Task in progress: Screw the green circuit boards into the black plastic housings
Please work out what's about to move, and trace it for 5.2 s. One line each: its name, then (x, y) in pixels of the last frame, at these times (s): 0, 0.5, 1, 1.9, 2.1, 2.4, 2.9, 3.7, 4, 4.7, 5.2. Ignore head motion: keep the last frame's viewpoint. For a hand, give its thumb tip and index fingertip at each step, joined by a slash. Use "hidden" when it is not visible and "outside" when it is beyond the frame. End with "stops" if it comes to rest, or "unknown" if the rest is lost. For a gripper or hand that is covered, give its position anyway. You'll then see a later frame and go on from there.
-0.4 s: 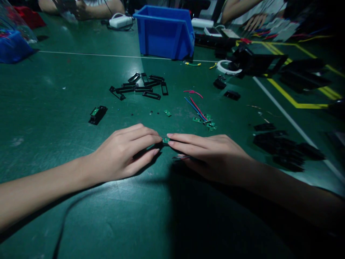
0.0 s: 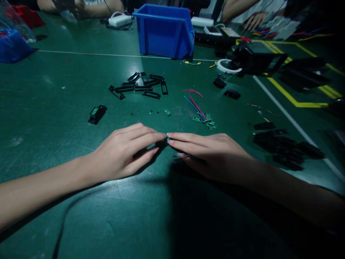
green-handled screwdriver: (188, 157) (188, 157) (188, 156) (189, 157) (189, 157) (189, 157) (191, 158) (199, 148) (205, 145) (193, 135) (199, 144)
left hand: (155, 152)/(166, 140) (154, 152)/(166, 140) (154, 152)/(165, 141) (154, 153)/(165, 142) (154, 152)/(165, 142) (153, 152)/(165, 143) (153, 151)/(164, 143) (152, 154)/(159, 148) (151, 153)/(160, 147) (152, 154)/(161, 145) (152, 153)/(162, 145)
right hand: (186, 154)/(170, 145) (185, 154)/(169, 145) (186, 155)/(169, 145) (185, 155)/(169, 145) (186, 155)/(170, 145) (185, 154)/(169, 145) (185, 154)/(170, 145) (185, 148)/(177, 131) (191, 146)/(184, 125) (187, 141)/(182, 123) (192, 145)/(183, 136)

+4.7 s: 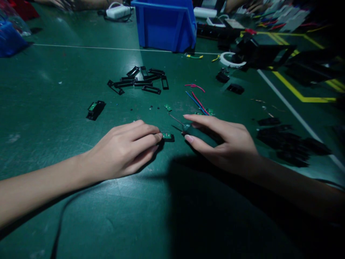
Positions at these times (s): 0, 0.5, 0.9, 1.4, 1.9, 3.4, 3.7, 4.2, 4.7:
green-handled screwdriver: (195, 131) (201, 139) (202, 139) (207, 126) (215, 100) (201, 117) stops
left hand: (152, 150)/(162, 141) (153, 150)/(163, 141) (153, 150)/(162, 141) (157, 147)/(162, 134) (166, 143)/(165, 135) (164, 142)/(166, 139) stops
right hand: (188, 137)/(183, 118) (194, 141)/(185, 131) (192, 138)/(186, 134) (195, 131)/(206, 123) (210, 94)/(219, 90) (192, 107)/(203, 106) (194, 106)/(204, 107) (191, 109)/(202, 108) (192, 106)/(204, 108)

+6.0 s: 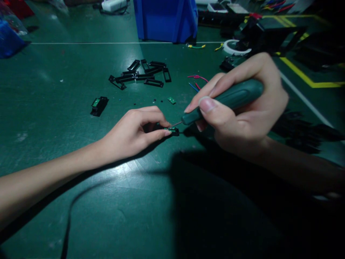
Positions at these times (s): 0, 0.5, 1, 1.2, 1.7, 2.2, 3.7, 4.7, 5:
green-handled screwdriver: hidden hidden (214, 105) (213, 106) (215, 106) (214, 107) (204, 99) stops
left hand: (171, 134)/(172, 132) (172, 134)/(173, 132) (171, 135)/(172, 133) (171, 134)/(173, 132) (172, 134)/(174, 132) (171, 134)/(174, 132) (169, 137)/(172, 130) (176, 140)/(165, 131) (163, 138)/(170, 134)

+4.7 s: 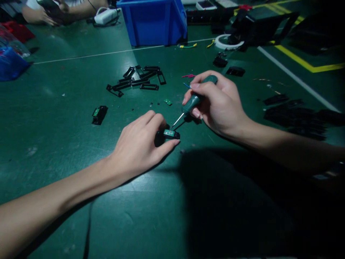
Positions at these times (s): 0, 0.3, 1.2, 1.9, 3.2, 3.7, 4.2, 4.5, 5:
left hand: (175, 141)/(163, 133) (161, 141)/(168, 136) (170, 146)/(162, 134) (166, 139)/(164, 133) (168, 142)/(166, 133) (167, 140)/(167, 131) stops

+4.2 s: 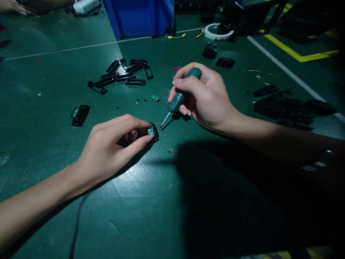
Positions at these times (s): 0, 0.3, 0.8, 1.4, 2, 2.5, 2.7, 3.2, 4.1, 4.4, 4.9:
black plastic housing with green circuit board: (153, 132) (152, 133) (152, 132) (151, 132) (153, 137) (154, 139) (154, 139) (154, 139) (154, 139) (154, 140) (155, 143)
left hand: (153, 140)/(152, 130) (153, 138)/(152, 129) (153, 138)/(151, 128) (151, 137)/(150, 129) (153, 143)/(152, 133) (153, 145)/(153, 135) (154, 146)/(153, 136) (154, 146)/(153, 137) (154, 146)/(153, 138) (154, 145)/(151, 139) (154, 149)/(156, 140)

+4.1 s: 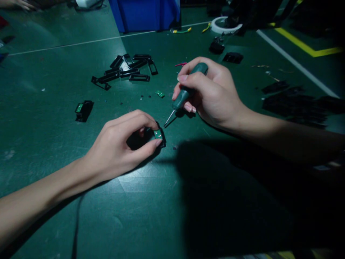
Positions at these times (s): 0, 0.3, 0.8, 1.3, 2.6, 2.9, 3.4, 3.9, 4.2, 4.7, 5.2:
black plastic housing with green circuit board: (159, 135) (159, 136) (160, 139) (161, 139) (160, 140) stops
left hand: (160, 142)/(158, 134) (159, 142)/(157, 135) (160, 145)/(161, 136) (158, 147)/(162, 137) (161, 153)/(162, 132) (159, 158)/(157, 143) (160, 161)/(161, 131) (158, 158)/(163, 137) (157, 156)/(162, 139) (158, 155)/(163, 142) (159, 155)/(163, 143)

